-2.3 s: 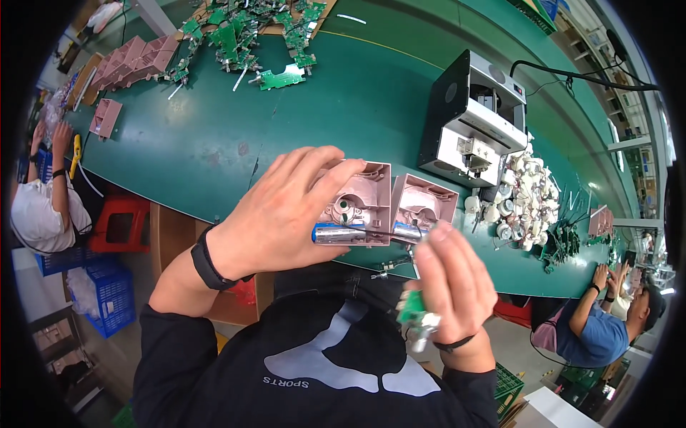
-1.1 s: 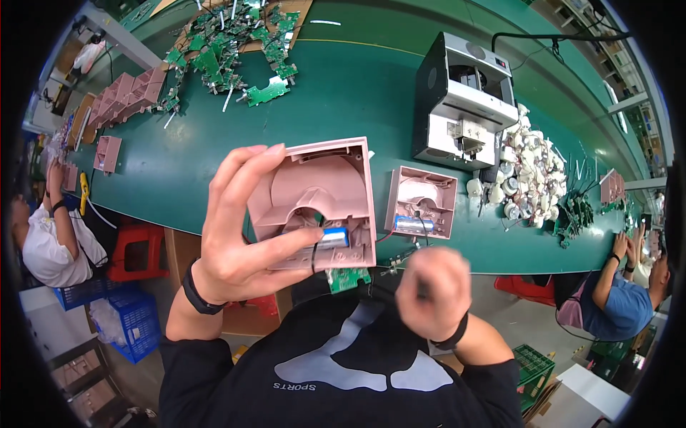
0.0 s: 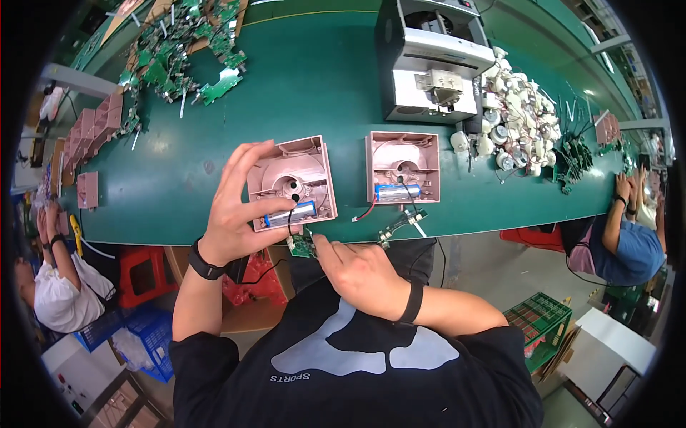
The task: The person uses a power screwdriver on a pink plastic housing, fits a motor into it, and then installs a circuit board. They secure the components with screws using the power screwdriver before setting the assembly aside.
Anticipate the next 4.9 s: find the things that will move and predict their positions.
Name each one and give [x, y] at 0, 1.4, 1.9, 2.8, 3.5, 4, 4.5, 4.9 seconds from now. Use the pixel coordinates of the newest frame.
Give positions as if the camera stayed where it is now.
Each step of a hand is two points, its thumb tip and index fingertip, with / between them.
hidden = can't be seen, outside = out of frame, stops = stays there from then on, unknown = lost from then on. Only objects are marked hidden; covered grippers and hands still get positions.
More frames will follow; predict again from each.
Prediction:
pink plastic housing with battery: [292, 183] [331, 175] [333, 170] stops
green circuit board with ribbon cable: [303, 245] [323, 226] stops
small white and silver motor: hidden hidden [485, 146] [486, 141] [485, 145] [540, 124] [601, 90] [554, 172]
left hand: [289, 225]/[289, 200] [314, 213]/[319, 188] [310, 245]/[308, 223] [311, 225]/[315, 196] [317, 209]/[329, 187] [307, 204]/[323, 180] [520, 245]/[530, 232] [534, 154]/[545, 165]
right hand: [331, 259]/[325, 242] [488, 182]/[495, 177] [487, 153]/[491, 122] [482, 150]/[482, 115] [481, 152]/[484, 120] [535, 125]/[534, 94] [601, 108]/[603, 72] [551, 180]/[568, 158]

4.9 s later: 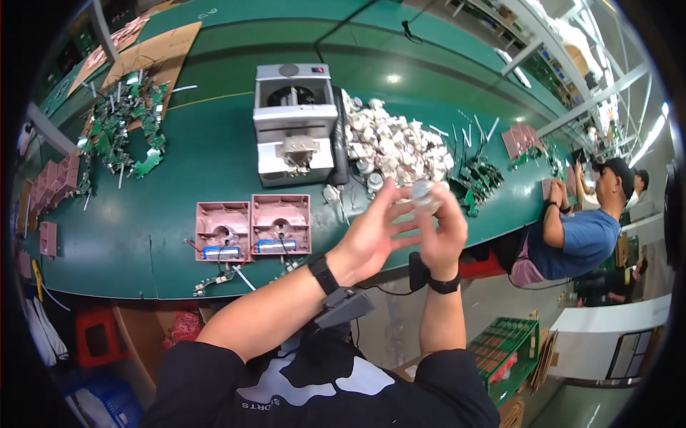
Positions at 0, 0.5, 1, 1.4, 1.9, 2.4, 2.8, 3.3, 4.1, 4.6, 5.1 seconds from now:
small white and silver motor: [424, 196] [363, 271] [358, 251] [365, 247] [317, 306] [288, 325] [265, 339] [265, 325] hidden hidden hidden
small white and silver motor: hidden hidden hidden [414, 194] [350, 273] [290, 300] [279, 321] [280, 306] [299, 232] [279, 232] [275, 231]
left hand: [396, 186]/[419, 193] [369, 253]/[382, 242] [358, 225]/[375, 229] [360, 224]/[378, 219] [323, 292]/[351, 245] [283, 301]/[306, 280] [272, 311]/[306, 323] [273, 286]/[293, 315] [296, 293]/[286, 250] [285, 284]/[293, 249] [278, 292]/[292, 258]
right hand: [424, 205]/[436, 178] [400, 221]/[402, 201] [398, 198]/[392, 186] [413, 205]/[409, 194] [358, 278]/[353, 256] [304, 299]/[304, 283] [293, 344]/[281, 294] [301, 304]/[290, 292] [313, 245]/[315, 222] [295, 236]/[289, 221] [294, 239]/[286, 226]

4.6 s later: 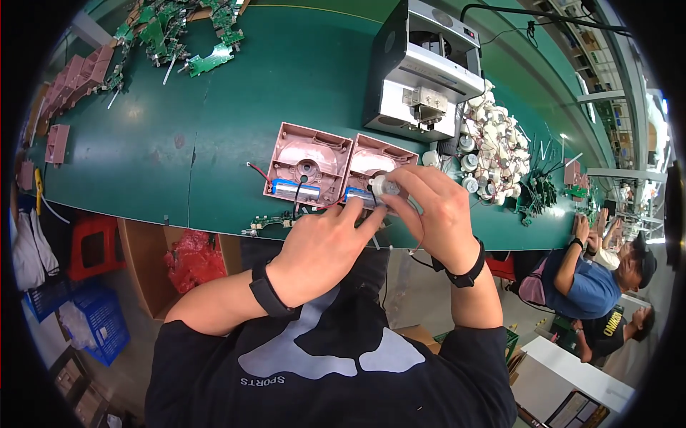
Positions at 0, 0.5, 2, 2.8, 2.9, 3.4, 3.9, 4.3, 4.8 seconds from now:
green circuit board with ribbon cable: hidden hidden hidden [345, 244] [349, 241] [365, 232] stops
small white and silver motor: hidden hidden [299, 238] [299, 175] [301, 176] [301, 170] [307, 169] [305, 171] [312, 173]
black power screwdriver: [451, 134] [451, 134] [451, 134] [451, 134] [451, 134] [451, 134] [457, 110] [501, 119] [519, 173]
left hand: [357, 240]/[382, 205] [349, 248]/[377, 215] [298, 242]/[316, 188] [298, 185]/[296, 161] [299, 186]/[298, 164] [303, 181]/[302, 157] [296, 157]/[292, 105] [302, 179]/[327, 131] [306, 179]/[327, 133]
right hand: [392, 194]/[395, 177] [383, 195]/[384, 180] [330, 240]/[325, 230] [343, 258]/[355, 238] [352, 258]/[363, 239] [435, 194]/[448, 178] [466, 51]/[464, 57] [554, 95]/[547, 79] [541, 152]/[540, 139]

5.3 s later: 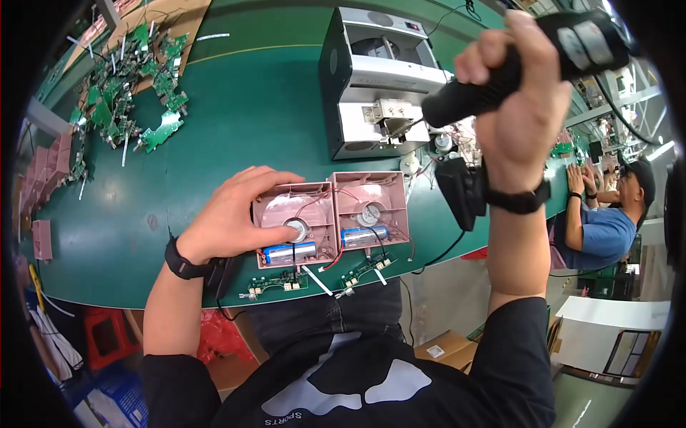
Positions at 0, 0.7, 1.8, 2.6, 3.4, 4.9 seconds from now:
black power screwdriver: [522, 70] [524, 207] [515, 206] [514, 218] [544, 152] [469, 198]
right hand: [539, 30]/[508, 27] [517, 183]/[503, 158] [480, 190]/[486, 162] [469, 202]/[483, 174] [533, 121]/[521, 100] [437, 186]/[445, 157]

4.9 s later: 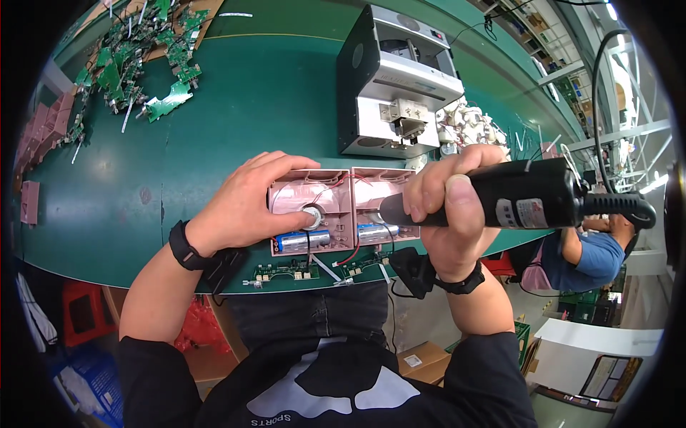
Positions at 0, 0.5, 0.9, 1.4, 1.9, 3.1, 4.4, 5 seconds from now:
pink plastic housing with battery: hidden [313, 212] [315, 211] [313, 213] [308, 213] [314, 218] [306, 208] [303, 196]
green circuit board with ribbon cable: [284, 272] [284, 272] [284, 272] [284, 272] [284, 272] [284, 272] [284, 272] [257, 278]
black power screwdriver: [485, 199] [549, 98] [455, 242] [379, 204] [454, 179] [186, 243] [434, 119] [434, 136]
right hand: [455, 185]/[462, 160] [543, 60]/[532, 50] [548, 207]/[518, 155] [386, 198]/[405, 153] [421, 164]/[437, 128] [316, 227]/[356, 144] [434, 98]/[440, 83] [429, 113]/[438, 84]

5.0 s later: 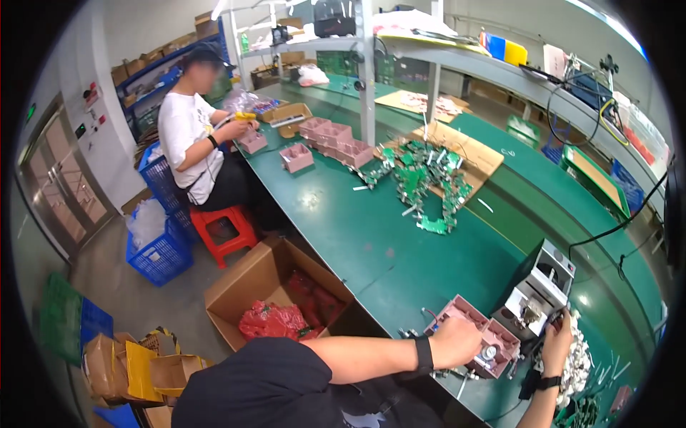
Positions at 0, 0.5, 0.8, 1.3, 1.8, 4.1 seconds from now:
pink plastic housing with battery: [458, 323] [467, 316] [421, 281] [460, 187] [517, 213] [572, 225]
pink plastic housing with battery: [494, 350] [499, 349] [473, 308] [504, 211] [547, 232] [575, 186]
green circuit board with ribbon cable: [416, 326] [407, 316] [402, 310] [461, 225] hidden hidden
green circuit board with ribbon cable: [463, 373] [463, 373] [445, 334] [507, 236] [550, 252] hidden
small white and silver motor: [490, 352] [493, 353] [467, 311] [499, 212] [541, 233] hidden
left hand: [478, 348]/[464, 345] [467, 341]/[456, 342] [441, 302]/[430, 305] [483, 205]/[469, 207] [535, 221]/[526, 218] [361, 136]/[358, 112]
right hand: [554, 327]/[569, 307] [555, 344]/[570, 328] [550, 388]/[560, 382] [497, 418]/[490, 427] [488, 422]/outside [489, 370]/[511, 347]

